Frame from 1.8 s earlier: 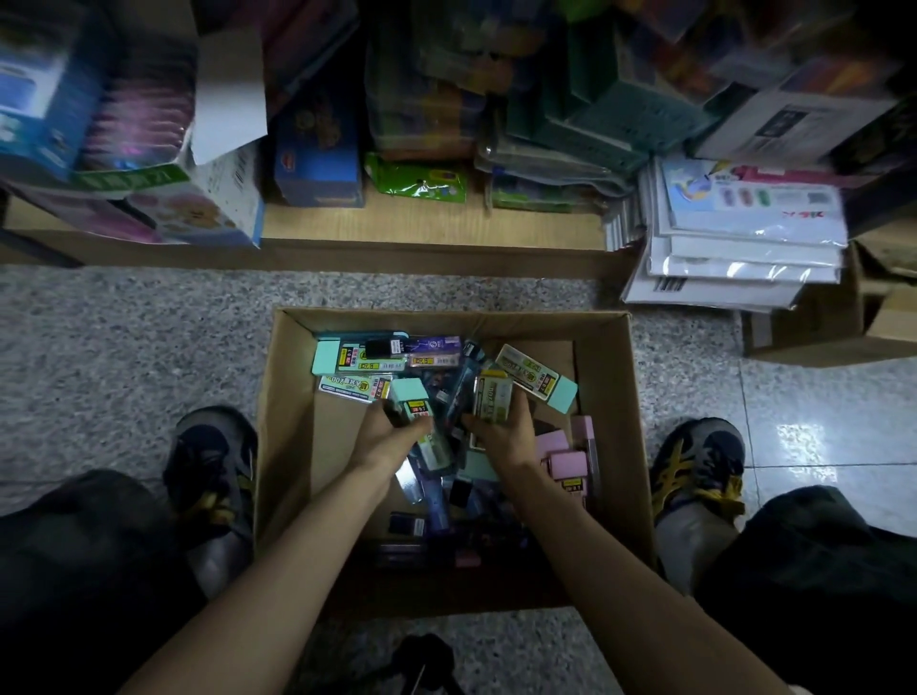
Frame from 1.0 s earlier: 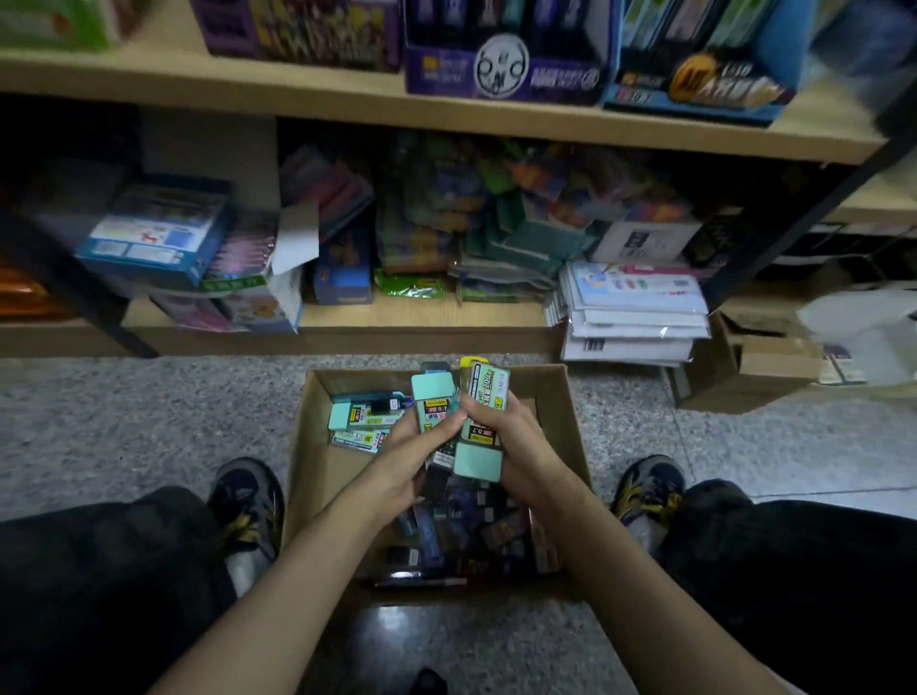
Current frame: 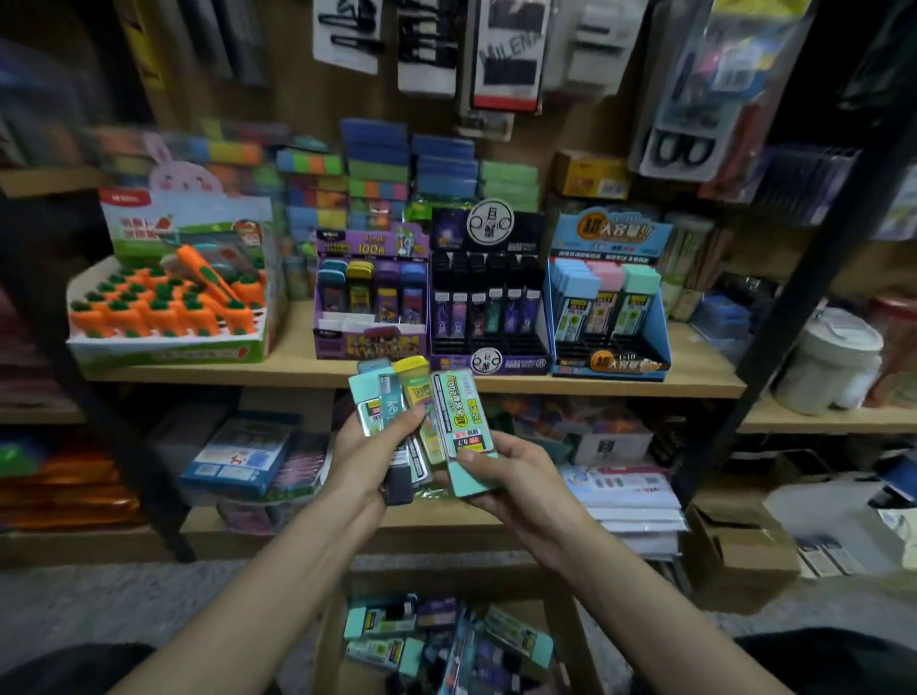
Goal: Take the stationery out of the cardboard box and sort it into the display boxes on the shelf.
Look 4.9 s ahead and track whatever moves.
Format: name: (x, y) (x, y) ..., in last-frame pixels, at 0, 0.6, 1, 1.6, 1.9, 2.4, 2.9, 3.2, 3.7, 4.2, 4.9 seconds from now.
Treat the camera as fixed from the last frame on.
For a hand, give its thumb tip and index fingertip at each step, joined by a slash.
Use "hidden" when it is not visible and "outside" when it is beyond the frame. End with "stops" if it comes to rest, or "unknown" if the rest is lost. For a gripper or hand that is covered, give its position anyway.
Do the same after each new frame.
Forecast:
mint-capped lead refill case: (464, 431) (428, 312) (483, 286) (643, 300) (639, 308) stops
mint-capped lead refill case: (377, 413) (269, 335) (314, 326) (429, 312) (440, 318) (445, 317) (425, 320) (320, 307) (256, 311) (272, 313) (402, 352)
yellow lead refill case: (423, 410) (328, 340) (365, 335) (473, 323) (482, 330) (488, 330) (473, 336) (427, 286) (364, 280) (361, 293) (362, 290)
slim teal lead case with black cap: (396, 433) (291, 341) (328, 334) (447, 314) (458, 318) (462, 318) (438, 327) (336, 308) (272, 312) (286, 313) (424, 350)
blue cartoon lead refill case: (375, 367) (269, 287) (317, 278) (436, 265) (446, 274) (450, 273) (436, 275) (328, 262) (254, 262) (272, 263) (410, 303)
left hand: (423, 411)/(416, 397) (319, 334)/(299, 319) (357, 332)/(340, 308) (467, 323)/(454, 299) (476, 328)/(466, 307) (481, 327)/(470, 306) (459, 328)/(447, 308) (359, 309)/(351, 294) (294, 306)/(283, 297) (307, 306)/(301, 295) (433, 356)/(421, 339)
right hand: (454, 454)/(443, 434) (430, 305)/(438, 301) (488, 265)/(489, 265) (651, 294)/(646, 280) (650, 301)/(644, 297) (644, 285)/(647, 274) (477, 307)/(479, 309) (437, 266)/(444, 262) (363, 263)/(370, 242) (366, 283)/(370, 260) (441, 319)/(446, 322)

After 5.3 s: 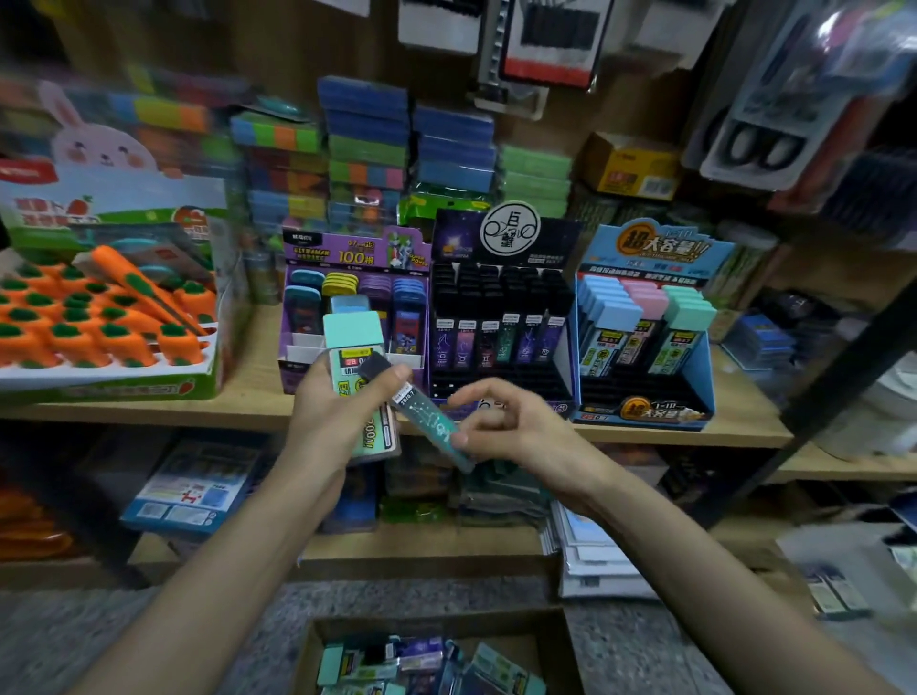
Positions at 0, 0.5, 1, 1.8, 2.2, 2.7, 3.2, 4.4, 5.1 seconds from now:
mint-capped lead refill case: (360, 384) (379, 404) (375, 406) (450, 403) (616, 338) (687, 345) (682, 350) stops
slim teal lead case with black cap: (418, 410) (489, 364) (512, 337) stops
blue cartoon lead refill case: (350, 304) (374, 322) (372, 325) (459, 322) (520, 378) (524, 376) (529, 387) (365, 401) (308, 293)
left hand: (405, 367)/(386, 351) (399, 357)/(405, 362) (386, 367)/(394, 363) (473, 377)/(467, 373) (530, 364)/(534, 373) (534, 360)/(542, 368) (536, 375)/(545, 382) (369, 389)/(369, 370) (322, 376)/(291, 329)
right hand: (450, 435)/(445, 409) (490, 359)/(492, 355) (519, 325)/(526, 322) (473, 354)/(473, 375) (642, 305)/(649, 318) (715, 327)/(710, 312) (703, 333)/(714, 314) (378, 367)/(373, 355) (309, 272)/(318, 258)

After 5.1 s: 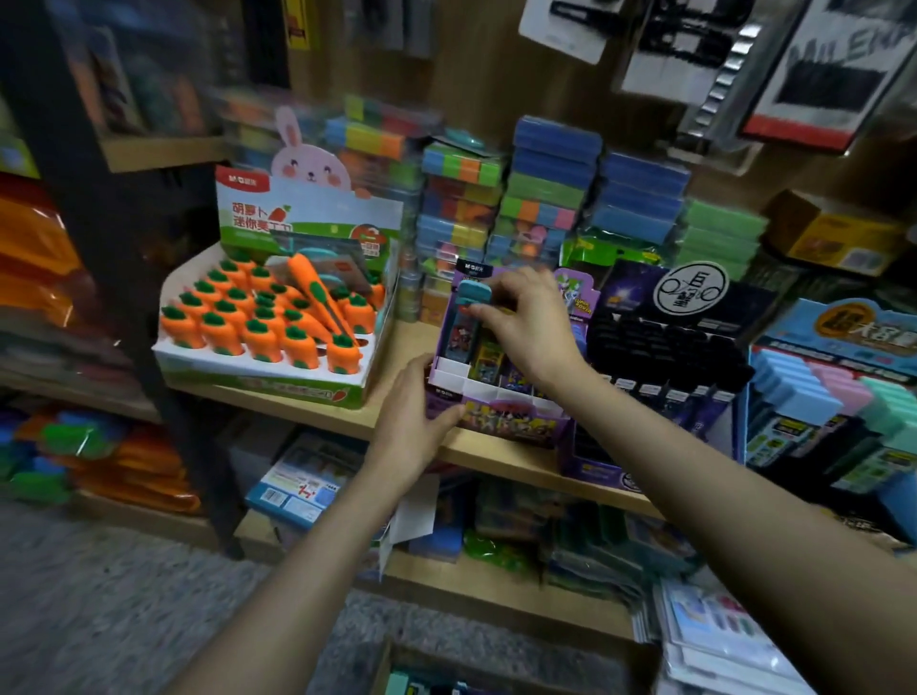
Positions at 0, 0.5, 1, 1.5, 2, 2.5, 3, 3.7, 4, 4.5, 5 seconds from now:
blue cartoon lead refill case: (464, 321) (462, 340) stops
pink-capped lead refill case: hidden hidden hidden hidden hidden hidden hidden hidden outside outside (614, 637)
slim light-blue lead case with black cap: hidden hidden outside outside outside outside outside outside outside (513, 672) (550, 591)
left hand: (462, 406)/(438, 352) (437, 398)/(426, 368) outside outside outside outside outside outside outside outside (640, 657)/(631, 625)
right hand: (472, 302)/(480, 289) (490, 339)/(497, 311) outside outside outside outside outside outside outside (632, 680)/(624, 663) (803, 589)/(790, 556)

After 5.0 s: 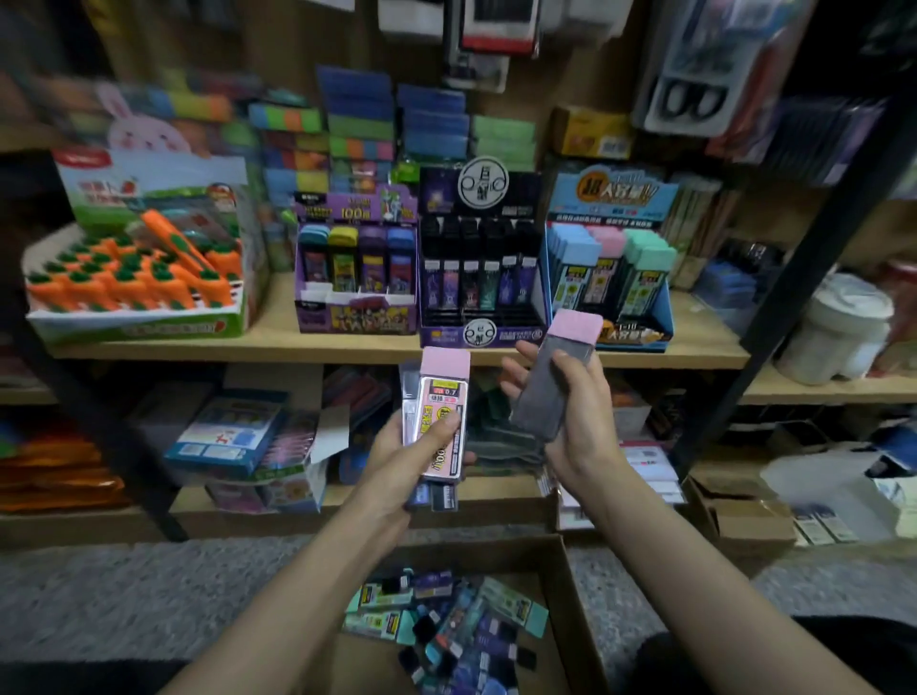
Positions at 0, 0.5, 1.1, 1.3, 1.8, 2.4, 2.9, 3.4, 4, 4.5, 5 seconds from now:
pink-capped lead refill case: (556, 374) (566, 326) (624, 244) (615, 253) (610, 257) (610, 261) (604, 270) (608, 231) hidden hidden hidden
pink-capped lead refill case: (441, 414) (446, 316) (508, 296) (505, 308) (505, 307) (502, 310) (503, 303) (531, 292) (618, 267) (611, 268) (610, 278)
slim purple lead case with black cap: (441, 487) (447, 390) (509, 360) (502, 370) (503, 371) (501, 373) (501, 368) (502, 349) (503, 341) stops
slim light-blue lead case with black cap: (410, 416) (416, 320) (474, 301) (472, 313) (471, 313) (470, 316) (471, 307) (480, 314) (479, 328) stops
left hand: (459, 419)/(453, 405) (463, 315)/(456, 307) (523, 301)/(516, 292) (517, 310)/(509, 302) (518, 313)/(509, 302) (515, 315)/(506, 304) (516, 308)/(507, 298) (507, 294)/(514, 305) (502, 302)/(507, 315) stops
right hand: (555, 348)/(545, 331) (555, 316)/(559, 303) (636, 229)/(636, 225) (627, 238)/(623, 229) (621, 242)/(613, 227) (623, 246)/(613, 236) (620, 244)/(621, 239) (545, 257)/(545, 256) (624, 249)/(627, 237) (617, 250)/(618, 241) (622, 259)/(626, 242)

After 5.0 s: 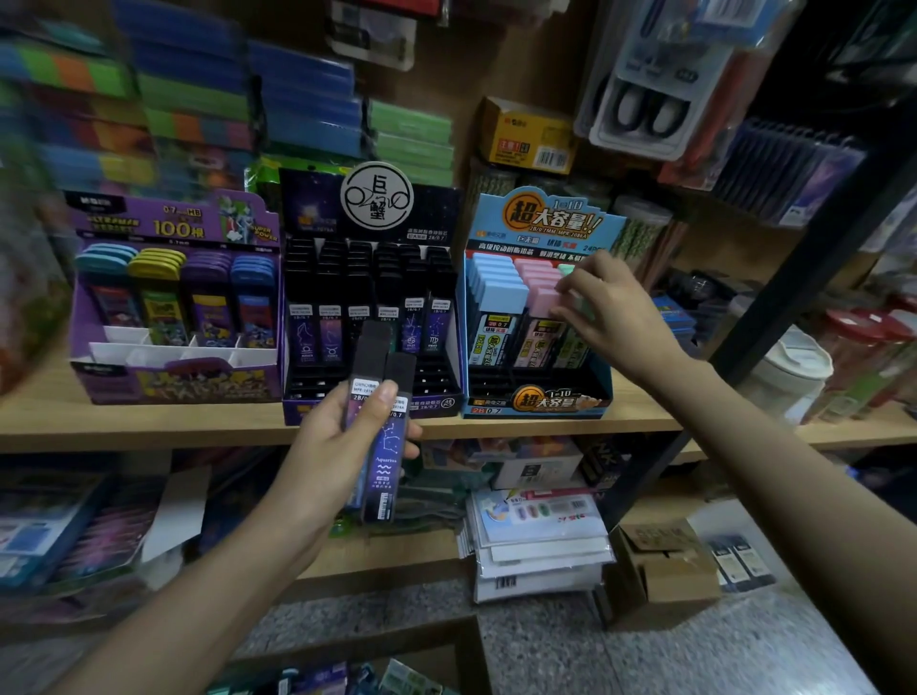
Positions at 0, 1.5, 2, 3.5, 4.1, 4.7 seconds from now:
slim purple lead case with black cap: (388, 437) (430, 318) (448, 317) (440, 328) hidden hidden
slim light-blue lead case with black cap: (364, 398) (220, 382) (247, 390) (300, 369) (276, 342) (293, 325)
left hand: (389, 386)/(401, 391) (236, 348)/(273, 365) (281, 361)/(299, 375) (300, 355)/(308, 384) (276, 332)/(297, 353) (202, 399)/(186, 346)
right hand: (559, 306)/(565, 283) (413, 288)/(414, 283) (431, 293)/(443, 285) (449, 280)/(452, 283) (284, 308)/(283, 329) (294, 299)/(296, 299)

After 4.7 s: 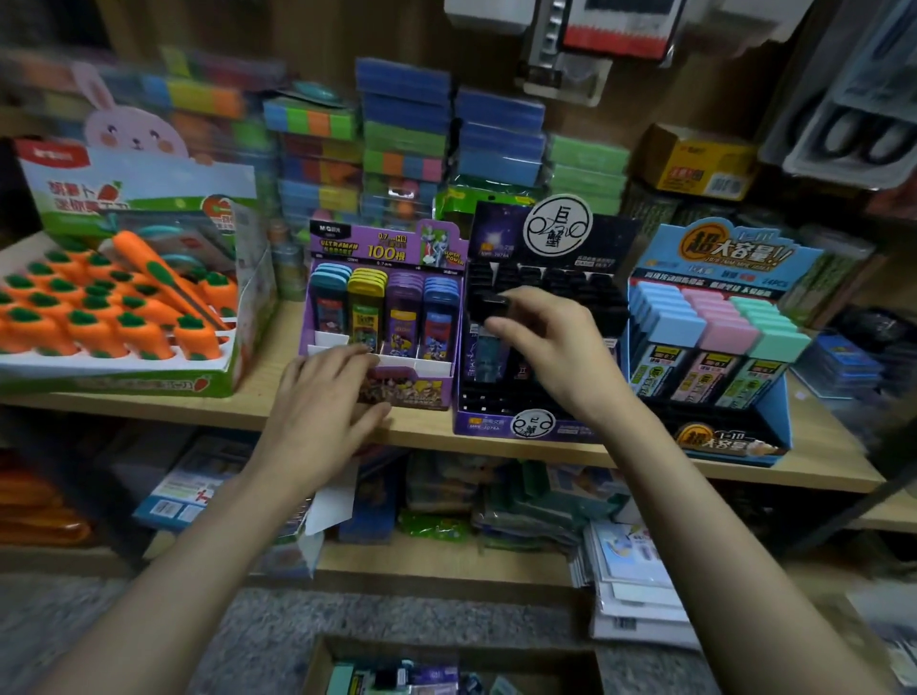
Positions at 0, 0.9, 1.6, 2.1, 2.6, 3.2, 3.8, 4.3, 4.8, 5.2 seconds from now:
slim light-blue lead case with black cap: (487, 344) (481, 362) stops
bunch of slim blue and teal lead cases: hidden outside outside outside outside outside outside outside (389, 575) (390, 443)
slim violet lead case with black cap: hidden hidden outside outside outside outside outside outside (467, 653) (474, 512)
left hand: (389, 401)/(377, 353) (409, 407)/(409, 394) outside outside outside outside outside outside (434, 607)/(422, 591) (431, 474)/(413, 446)
right hand: (486, 319)/(489, 320) (510, 416)/(527, 420) outside outside outside outside outside outside (453, 656)/(464, 674) (467, 511)/(475, 497)

